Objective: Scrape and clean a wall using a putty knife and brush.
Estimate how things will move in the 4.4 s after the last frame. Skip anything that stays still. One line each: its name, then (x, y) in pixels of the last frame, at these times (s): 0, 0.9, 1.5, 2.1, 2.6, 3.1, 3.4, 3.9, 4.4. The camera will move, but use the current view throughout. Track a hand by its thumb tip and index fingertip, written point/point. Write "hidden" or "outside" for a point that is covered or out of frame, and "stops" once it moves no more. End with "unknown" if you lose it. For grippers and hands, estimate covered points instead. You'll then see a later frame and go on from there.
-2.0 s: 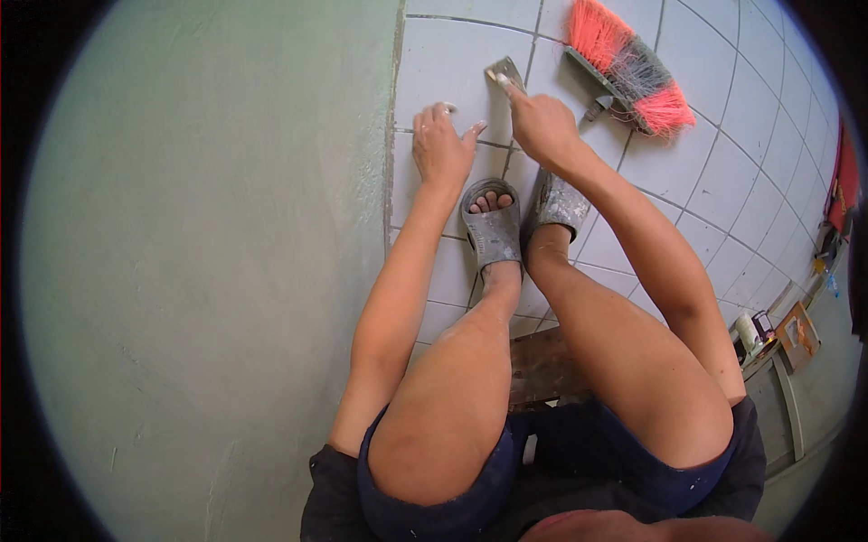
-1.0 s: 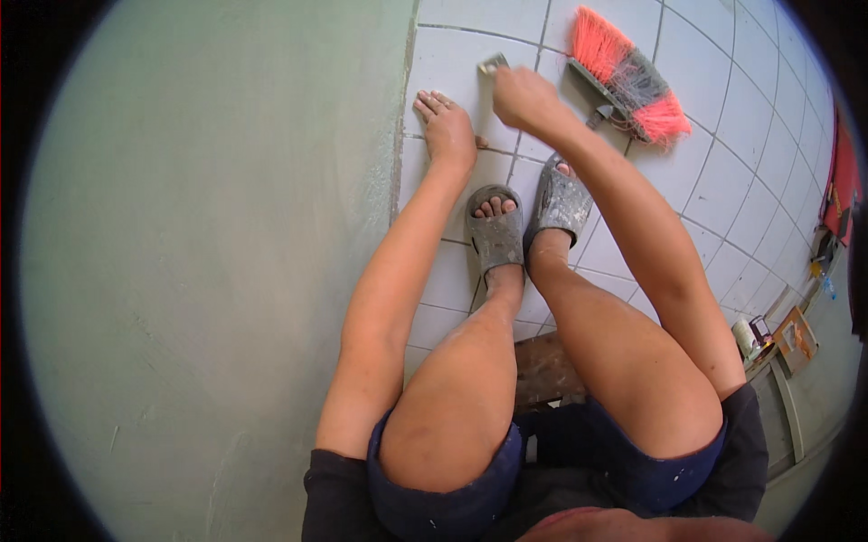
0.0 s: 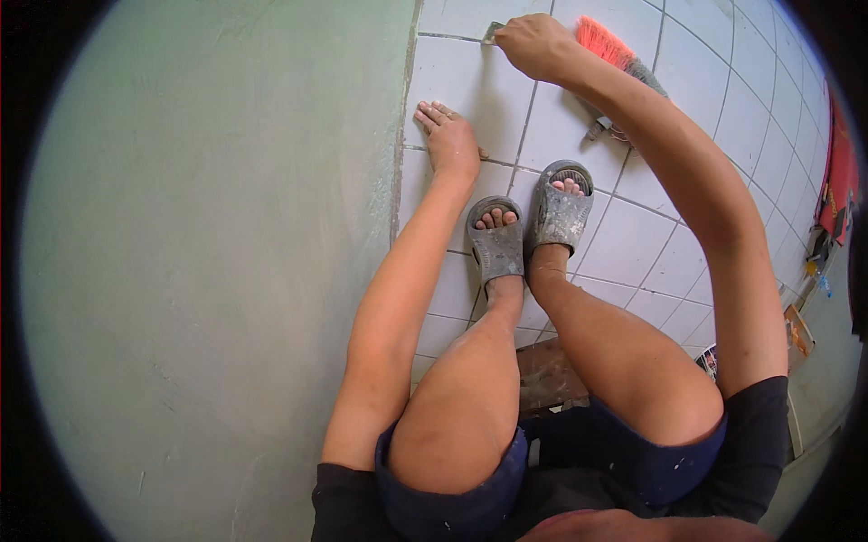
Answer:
putty knife with wooden handle: (494, 34) (499, 32) (451, 28) (460, 26) (487, 26) (533, 35) (497, 19) (484, 15) (505, 34)
right hand: (516, 46)/(519, 49) (521, 40)/(518, 40) (469, 27)/(467, 30) (461, 28)/(470, 28) (495, 34)/(501, 35) (563, 53)/(557, 51) (526, 33)/(524, 32) (503, 29)/(509, 31) (531, 46)/(530, 45)

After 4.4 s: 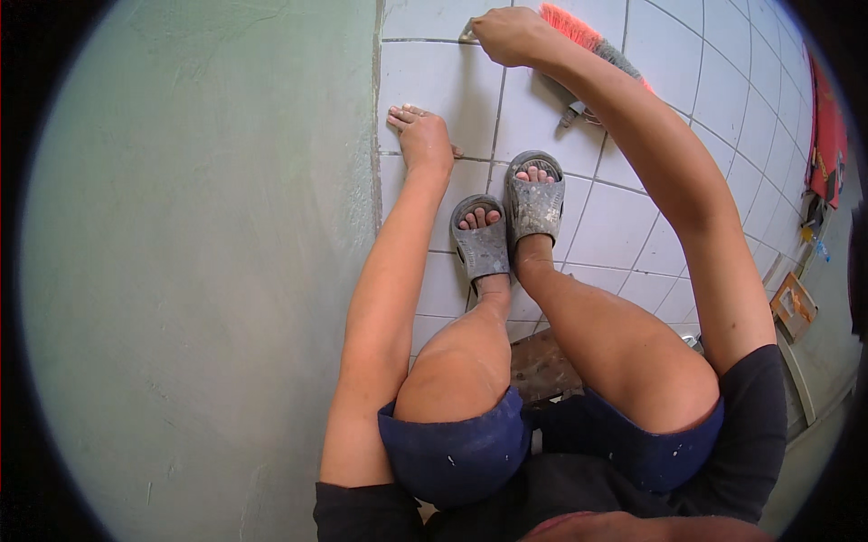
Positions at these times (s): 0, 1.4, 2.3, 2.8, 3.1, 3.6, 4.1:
putty knife with wooden handle: (468, 31) (495, 11) outside (476, 5) (467, 8) (496, 5) (525, 4)
right hand: (495, 40)/(494, 39) (524, 21)/(494, 15) (516, 5)/(501, 3) outside/(495, 1) (483, 11)/(480, 10) (504, 3)/(505, 9) (541, 24)/(539, 24)

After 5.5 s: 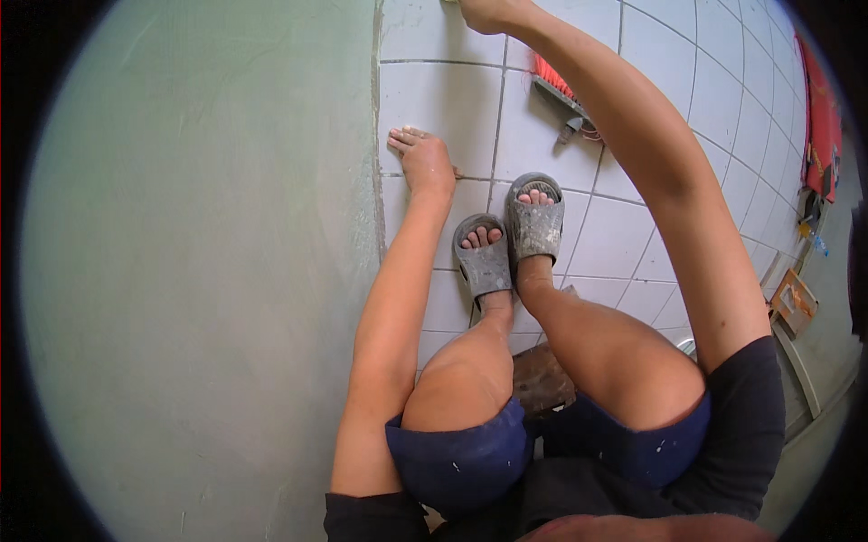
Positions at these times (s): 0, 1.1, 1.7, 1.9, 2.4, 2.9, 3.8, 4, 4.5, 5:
putty knife with wooden handle: hidden outside outside (394, 4) (389, 2) (391, 15) hidden hidden hidden (441, 27)
right hand: (463, 4)/(467, 8) outside (416, 1)/(421, 3) (417, 2)/(420, 4) outside/(408, 1) (403, 21)/(411, 22) (407, 13)/(411, 15) (414, 32)/(416, 35) (417, 33)/(418, 35) (451, 34)/(458, 36)

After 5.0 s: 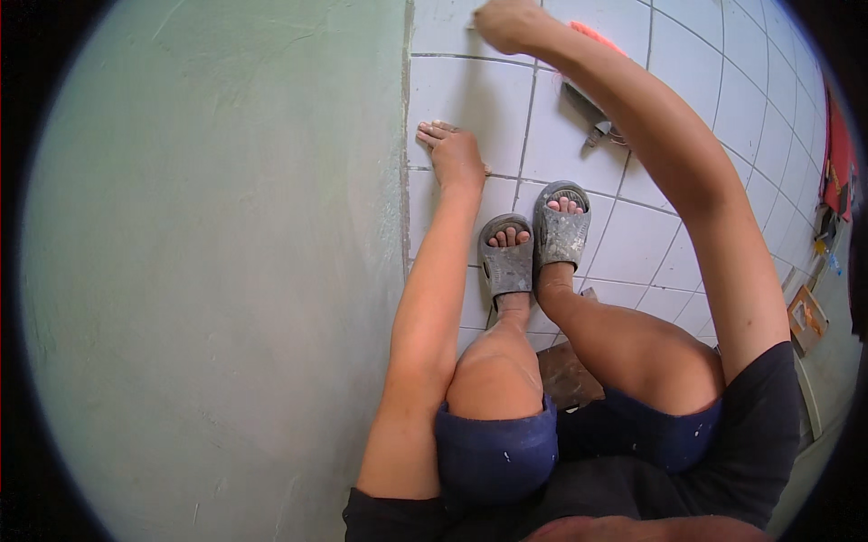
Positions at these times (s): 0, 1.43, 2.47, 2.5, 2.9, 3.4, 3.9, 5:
putty knife with wooden handle: (473, 23) (514, 47) (537, 82) (533, 99) (506, 190) (491, 176) (517, 224) (497, 229)
orange and gray broom head: (594, 112) (594, 112) (594, 112) (594, 112) (594, 112) (639, 42) (479, 129) (601, 5)
left hand: (467, 159)/(433, 122) (501, 148)/(472, 129) (508, 157)/(503, 158) (507, 156)/(506, 160) (508, 176)/(521, 193) (512, 180)/(506, 188) (531, 228)/(519, 218) (505, 232)/(504, 228)
right hand: (484, 31)/(490, 33) (527, 79)/(522, 64) (543, 102)/(536, 87) (541, 113)/(533, 98) (589, 166)/(589, 128) (662, 90)/(671, 60) (490, 114)/(484, 99) outside

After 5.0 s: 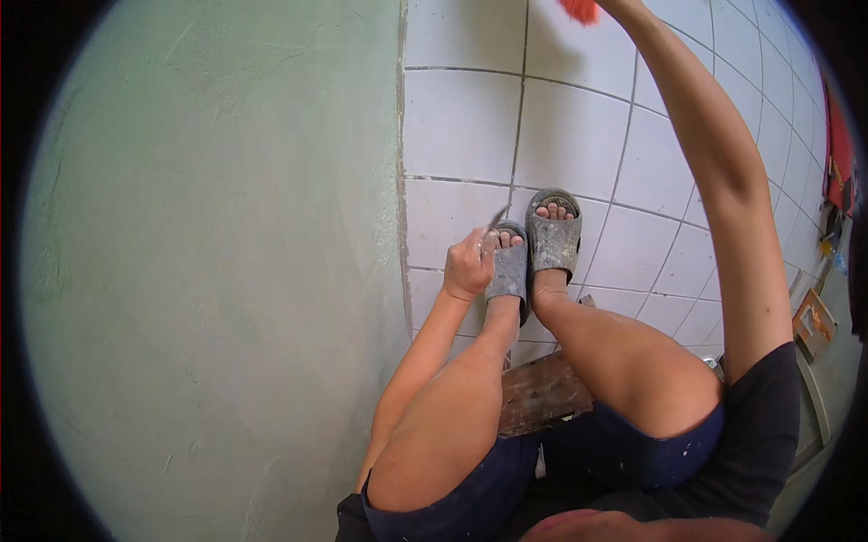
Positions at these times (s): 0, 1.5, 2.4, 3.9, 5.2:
putty knife with wooden handle: (488, 233) (477, 220) (476, 214) (457, 181) (441, 247)
orange and gray broom head: (580, 9) (661, 34) (604, 97) (597, 99) (544, 42)
left hand: (495, 236)/(495, 232) (471, 203)/(488, 227) (470, 196)/(487, 216) (448, 161)/(464, 173) (424, 239)/(453, 251)
right hand: outside (650, 34)/(665, 32) (628, 139)/(639, 118) (617, 139)/(624, 119) (566, 28)/(566, 19)

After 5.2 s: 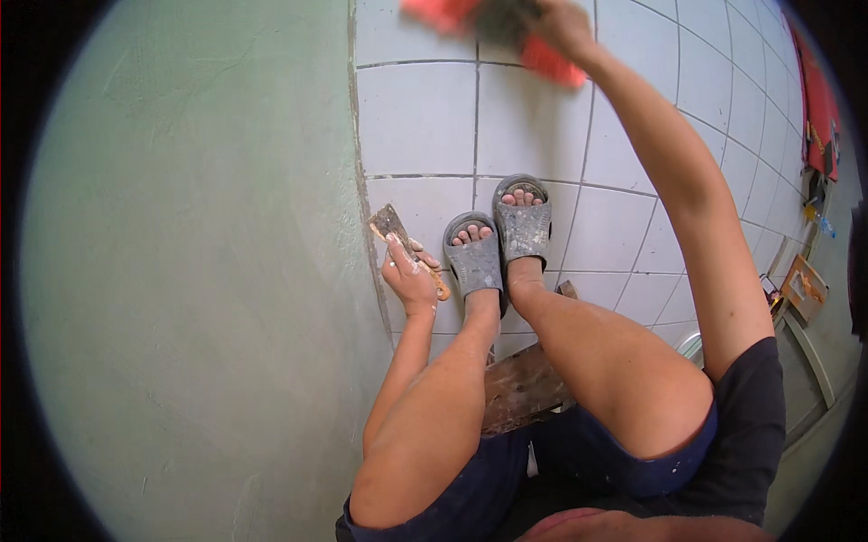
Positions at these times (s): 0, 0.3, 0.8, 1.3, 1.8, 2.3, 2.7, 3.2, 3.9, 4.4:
putty knife with wooden handle: (406, 247) (425, 234) (444, 220) (507, 222) (520, 162) (521, 144) (532, 130) (542, 72) (552, 50) (540, 59)
orange and gray broom head: (498, 23) (536, 5) (701, 102) (670, 148) stops
left hand: (387, 239)/(419, 249) (408, 222)/(436, 238) (432, 199)/(458, 221) (506, 193)/(517, 218) (522, 164)/(527, 188) (525, 139)/(532, 169) (498, 149)/(479, 160) (467, 134)/(407, 92) (458, 145)/(402, 94) (463, 147)/(403, 92)
right hand: (519, 6)/outside (548, 0)/outside (695, 118)/(710, 121) (574, 197)/(576, 194) (521, 135)/(509, 146) (520, 124)/(507, 130) (533, 102)/(521, 110) (539, 48)/(528, 53) (545, 31)/(536, 35) (534, 42)/(524, 45)

